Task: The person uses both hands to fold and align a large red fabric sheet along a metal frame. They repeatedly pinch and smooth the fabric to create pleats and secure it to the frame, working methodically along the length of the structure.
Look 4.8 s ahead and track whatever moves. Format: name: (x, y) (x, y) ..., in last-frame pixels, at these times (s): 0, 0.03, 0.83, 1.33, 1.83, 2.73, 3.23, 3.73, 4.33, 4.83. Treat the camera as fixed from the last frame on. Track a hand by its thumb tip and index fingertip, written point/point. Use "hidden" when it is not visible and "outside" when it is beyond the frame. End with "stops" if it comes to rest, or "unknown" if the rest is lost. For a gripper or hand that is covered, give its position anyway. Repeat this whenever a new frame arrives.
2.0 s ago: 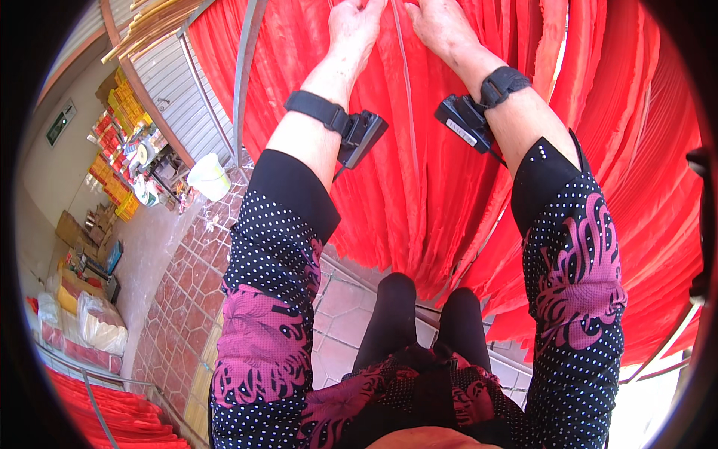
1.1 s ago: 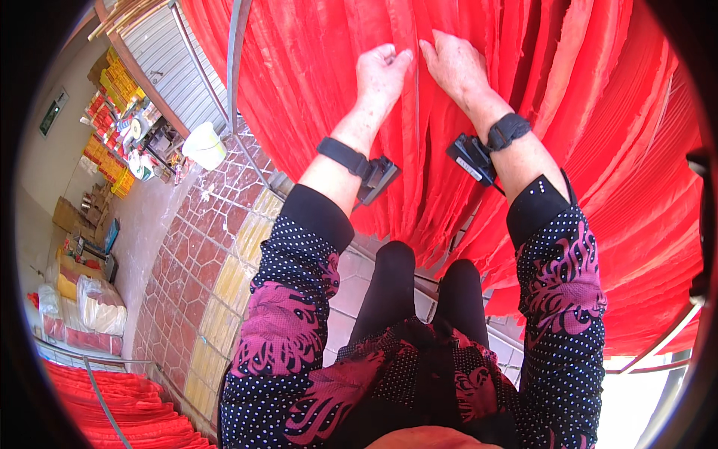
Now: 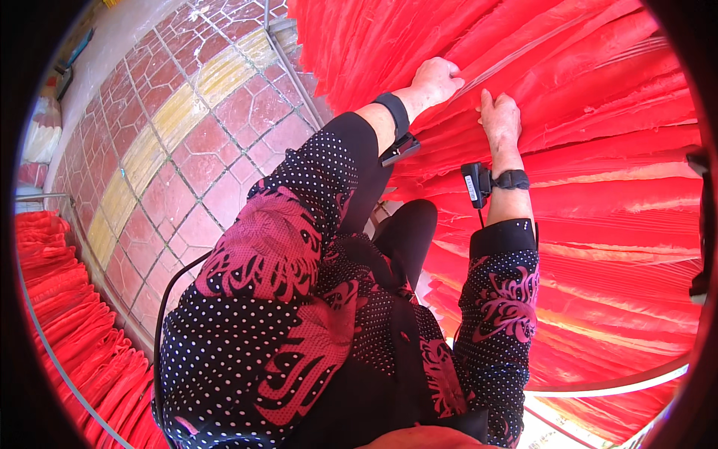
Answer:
large red pleated fabric: (505, 76) (505, 76) (497, 91) (486, 100) (489, 103) (486, 107) (500, 95) (535, 54) (527, 63) (508, 83)
left hand: (463, 81)/(456, 73) (459, 82)/(453, 74) (440, 102)/(435, 96) (431, 112)/(430, 111) (423, 122)/(420, 121) (427, 120)/(423, 118) (471, 88)/(465, 89) (460, 93)/(458, 97) (459, 92)/(455, 98) (436, 97)/(436, 98)
right hand: (483, 90)/(489, 104) (482, 92)/(488, 106) (467, 112)/(467, 126) (451, 119)/(450, 133) (444, 128)/(440, 142) (448, 139)/(446, 151) (442, 138)/(439, 151) (489, 86)/(490, 87) (537, 78)/(533, 80) (526, 87)/(527, 86)

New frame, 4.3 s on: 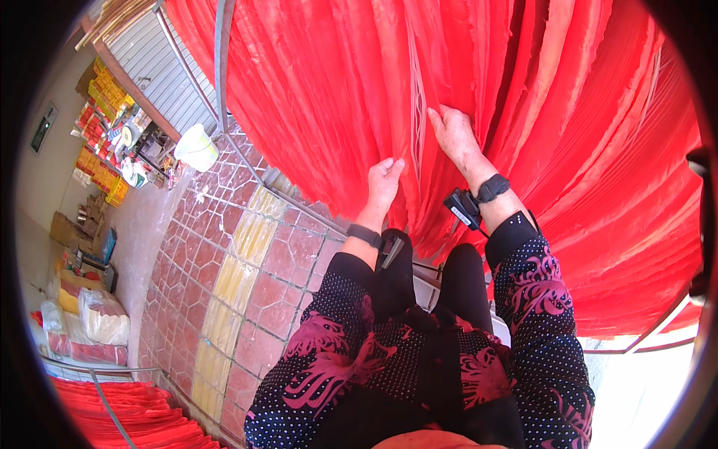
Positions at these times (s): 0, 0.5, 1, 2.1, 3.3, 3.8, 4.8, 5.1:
large red pleated fabric: (421, 101) (422, 128) (425, 109) (408, 40) (426, 69) (405, 39) (418, 33) (427, 51)
left hand: (402, 161)/(405, 166) (395, 175)/(397, 175) (413, 142)/(414, 134) outside outside (405, 104)/(402, 103) (389, 97)/(388, 98) (389, 115)/(389, 119)
right hand: (430, 108)/(432, 109) (432, 119)/(435, 115) (431, 125)/(431, 120) outside outside (401, 48)/(410, 46) (403, 66)/(422, 57) (425, 77)/(441, 82)

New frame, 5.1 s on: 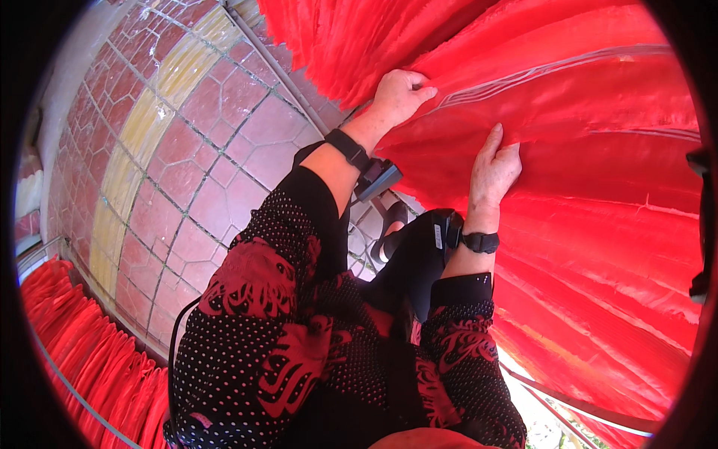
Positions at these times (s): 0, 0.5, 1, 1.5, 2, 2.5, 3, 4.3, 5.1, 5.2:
large red pleated fabric: (516, 95) (500, 95) (489, 98) (488, 100) (485, 102) (491, 109) (486, 116) (531, 62) (537, 41) (533, 54)
left hand: (433, 91)/(427, 88) (430, 108)/(425, 105) (421, 110)/(412, 113) (420, 114)/(412, 111) (414, 104)/(408, 101) (427, 125)/(427, 111) (401, 135)/(402, 136) (535, 60)/(522, 41) (557, 9)/(548, 13) (561, 29)/(550, 22)
right hand: (497, 124)/(500, 130) (454, 106)/(464, 111) (458, 129)/(458, 136) (455, 141)/(449, 152) (454, 145)/(448, 151) (455, 150)/(450, 155) (461, 156)/(452, 166) (447, 151)/(440, 159) (450, 154)/(446, 157) (452, 155)/(446, 158)

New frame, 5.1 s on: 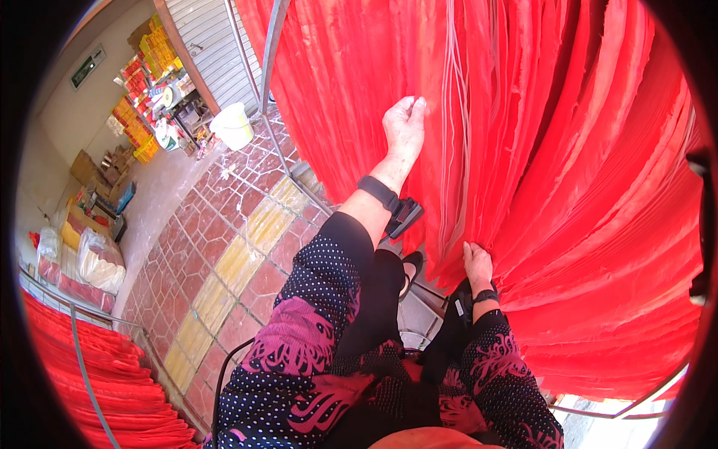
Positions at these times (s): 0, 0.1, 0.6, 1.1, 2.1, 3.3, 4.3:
large red pleated fabric: (454, 123) (458, 134) (464, 181) (468, 174) (491, 138) (473, 129) (479, 134)
left hand: (423, 100)/(425, 106) (433, 109)/(431, 110) (438, 195)/(437, 198) (441, 221)/(433, 228) (432, 208)/(425, 193) (444, 213)/(445, 209) (442, 206)/(441, 201)
right hand: (465, 244)/(467, 249) (466, 243)/(467, 249) (469, 246)/(471, 251) (470, 247)/(471, 253) (455, 217)/(464, 189) (438, 166)/(454, 160) (438, 180)/(444, 187)

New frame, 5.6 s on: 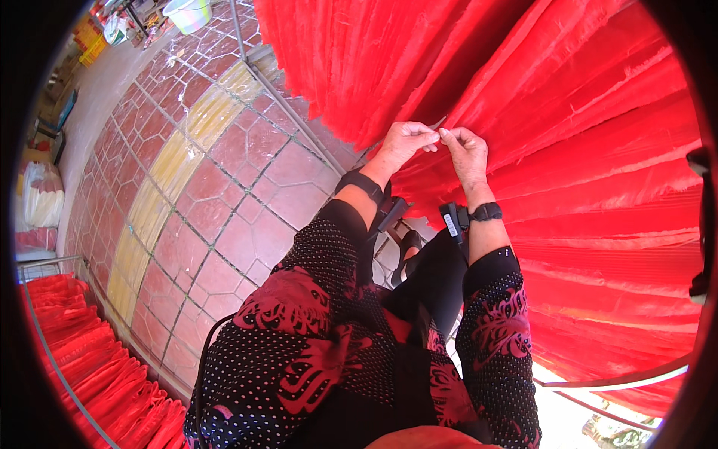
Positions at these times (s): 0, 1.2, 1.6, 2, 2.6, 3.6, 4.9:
large red pleated fabric: (499, 84) (493, 91) (494, 91) (486, 91) (503, 66) (526, 58) (501, 71)
left hand: (436, 135)/(438, 136) (435, 135)/(437, 135) (434, 133)/(436, 129) (432, 126)/(434, 124) (448, 110)/(440, 112) (479, 67)/(479, 59) (473, 88)/(470, 87)
right hand: (442, 131)/(442, 139) (440, 131)/(440, 130) (440, 131)/(438, 129) (439, 131)/(438, 131) (436, 130)/(435, 131) (467, 90)/(470, 96) (470, 98)/(468, 97)

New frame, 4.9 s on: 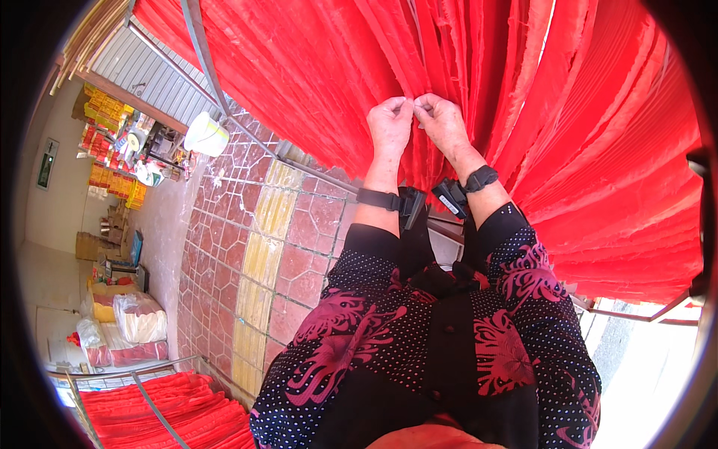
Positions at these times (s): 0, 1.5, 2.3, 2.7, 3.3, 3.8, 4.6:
large red pleated fabric: (421, 70) (414, 43) (408, 14) (406, 13) (396, 23) (393, 27) (397, 34)
left hand: (411, 100)/(411, 99) (408, 111)/(411, 107) outside outside outside outside outside
right hand: (415, 108)/(415, 107) (408, 83)/(412, 73) (415, 75)/(418, 74) (416, 76)/(419, 74) outside outside outside

